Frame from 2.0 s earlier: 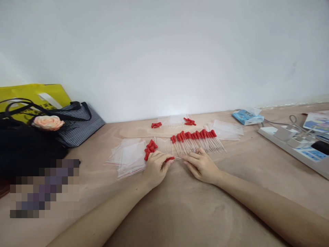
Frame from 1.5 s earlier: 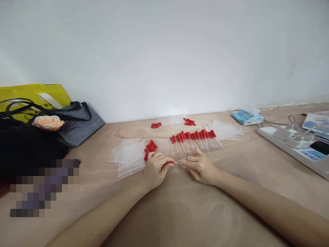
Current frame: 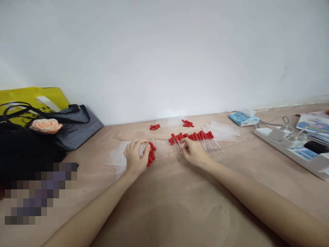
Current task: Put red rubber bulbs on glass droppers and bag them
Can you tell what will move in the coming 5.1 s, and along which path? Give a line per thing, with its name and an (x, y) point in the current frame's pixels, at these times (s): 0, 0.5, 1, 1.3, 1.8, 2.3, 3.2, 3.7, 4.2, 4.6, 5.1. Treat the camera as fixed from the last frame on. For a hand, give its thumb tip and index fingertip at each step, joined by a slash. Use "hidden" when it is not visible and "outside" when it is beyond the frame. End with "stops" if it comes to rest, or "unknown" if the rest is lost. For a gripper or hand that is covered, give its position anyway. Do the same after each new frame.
glass dropper tube: (180, 145) (174, 150) hidden hidden hidden hidden hidden hidden hidden hidden hidden
red rubber bulb: hidden hidden hidden (149, 145) (151, 145) (150, 145) (166, 160) (170, 162) (169, 164) (171, 168) (171, 170)
glass dropper tube: hidden hidden hidden (168, 154) (182, 147) (188, 150) (181, 158) (180, 162) (178, 165) (179, 167) (178, 168)
left hand: (149, 147)/(149, 143) (148, 148)/(147, 149) (148, 147)/(149, 146) (149, 143)/(147, 145) (157, 151)/(155, 147) (154, 145)/(154, 146) (169, 162)/(169, 155) (171, 165)/(175, 161) (173, 165)/(173, 166) (174, 169)/(174, 172) (176, 170)/(175, 173)
right hand: (183, 149)/(179, 145) (176, 148)/(175, 148) (169, 152)/(170, 150) (168, 151)/(170, 149) (180, 146)/(182, 151) (190, 152)/(190, 153) (186, 160)/(183, 159) (185, 164)/(181, 163) (184, 167)/(178, 166) (184, 166)/(181, 168) (181, 169)/(181, 172)

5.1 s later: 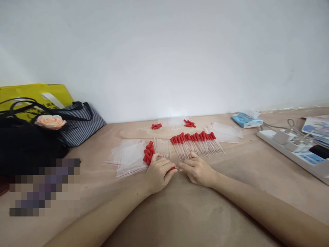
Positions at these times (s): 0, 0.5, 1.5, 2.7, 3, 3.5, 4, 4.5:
red rubber bulb: (172, 169) (170, 166) (179, 143) hidden hidden (172, 141) stops
glass dropper tube: (179, 167) (179, 165) (188, 152) hidden hidden (176, 151) stops
red rubber bulb: hidden hidden hidden (150, 143) (147, 142) (153, 140) (170, 161) (168, 161)
glass dropper tube: hidden hidden hidden hidden (168, 150) (182, 143) (182, 158) (179, 161)
left hand: (176, 170)/(175, 172) (175, 170)/(175, 166) (165, 158)/(164, 151) (150, 144)/(148, 146) (147, 144)/(146, 145) (155, 143)/(154, 142) (172, 163)/(173, 162) (172, 162)/(173, 162)
right hand: (182, 169)/(181, 172) (181, 167)/(179, 167) (190, 154)/(188, 155) (169, 148)/(170, 145) (167, 149)/(167, 146) (185, 147)/(183, 148) (187, 161)/(182, 160) (186, 166)/(178, 162)

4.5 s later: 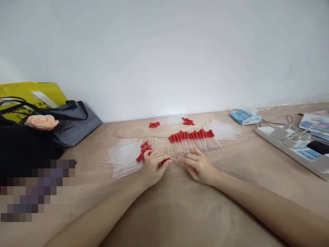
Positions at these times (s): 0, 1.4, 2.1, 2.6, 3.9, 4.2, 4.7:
red rubber bulb: (166, 160) (168, 167) (169, 167) (170, 165) hidden hidden (170, 139)
glass dropper tube: (178, 160) (177, 165) (179, 166) (179, 165) (170, 149) hidden hidden
red rubber bulb: hidden hidden hidden hidden (138, 143) (139, 138) (170, 153)
glass dropper tube: hidden hidden hidden hidden hidden (163, 148) (190, 149)
left hand: (171, 161)/(171, 161) (174, 168)/(173, 168) (173, 169)/(172, 169) (174, 168)/(173, 168) (143, 145)/(142, 143) (138, 140)/(138, 137) (169, 155)/(172, 154)
right hand: (185, 165)/(177, 161) (179, 167)/(176, 168) (182, 167)/(180, 169) (181, 168)/(179, 170) (169, 146)/(169, 141) (167, 144)/(167, 139) (194, 151)/(187, 149)

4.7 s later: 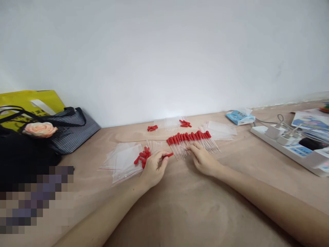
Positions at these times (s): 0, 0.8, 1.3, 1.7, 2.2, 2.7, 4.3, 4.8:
red rubber bulb: (169, 156) (170, 161) (172, 168) (172, 168) (172, 167) (169, 168) hidden (168, 142)
glass dropper tube: (188, 151) (180, 161) (179, 167) (179, 166) (178, 166) (179, 166) (167, 151) (169, 151)
left hand: (167, 158)/(171, 156) (172, 163)/(175, 160) (174, 169)/(175, 170) (174, 168)/(178, 169) (174, 168)/(176, 167) (173, 169)/(172, 170) (151, 149)/(149, 156) (147, 146)/(146, 149)
right hand: (192, 152)/(185, 150) (186, 165)/(181, 163) (186, 167)/(183, 168) (184, 166)/(181, 168) (181, 167)/(178, 168) (182, 168)/(181, 167) (161, 150)/(162, 147) (167, 147)/(169, 149)

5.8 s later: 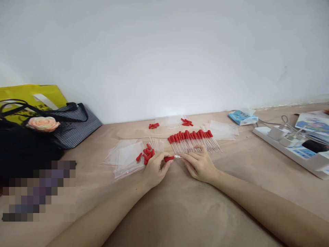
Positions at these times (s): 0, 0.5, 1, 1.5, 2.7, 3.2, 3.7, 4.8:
red rubber bulb: (169, 158) (169, 160) (170, 165) (167, 161) (166, 140) stops
glass dropper tube: (180, 157) (179, 160) (178, 164) (177, 161) (170, 149) stops
glass dropper tube: hidden hidden hidden hidden hidden (155, 138) (174, 145) (187, 152)
left hand: (171, 161)/(172, 159) (172, 161)/(174, 160) (175, 166)/(174, 168) (172, 163)/(172, 158) unknown
right hand: (185, 161)/(179, 156) (183, 165)/(176, 160) (184, 163)/(179, 165) (183, 164)/(179, 161) (169, 150)/(170, 147) (173, 145)/(174, 145) (174, 144)/(173, 152) (188, 155)/(184, 155)

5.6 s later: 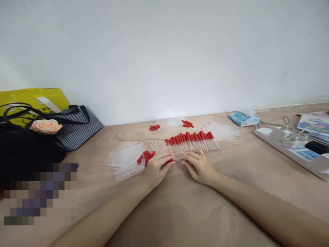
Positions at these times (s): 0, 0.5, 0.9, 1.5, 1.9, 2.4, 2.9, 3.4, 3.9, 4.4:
red rubber bulb: (169, 161) (169, 161) (170, 166) (170, 167) (168, 163) (170, 165) (168, 167) stops
glass dropper tube: (179, 159) (178, 162) (178, 166) (177, 166) (180, 162) (180, 163) (179, 165) stops
left hand: (173, 163)/(175, 159) (172, 163)/(174, 162) (173, 167)/(173, 168) (175, 168)/(174, 169) (172, 166)/(171, 162) (173, 165)/(173, 167) (174, 167)/(173, 168) (175, 170)/(174, 170) (175, 169)/(173, 164) (175, 170)/(174, 171)
right hand: (184, 163)/(179, 161) (183, 166)/(177, 162) (186, 166)/(180, 166) (181, 167)/(178, 167) (187, 163)/(183, 161) (187, 162)/(182, 163) (187, 165)/(182, 165) (184, 166)/(181, 168) stops

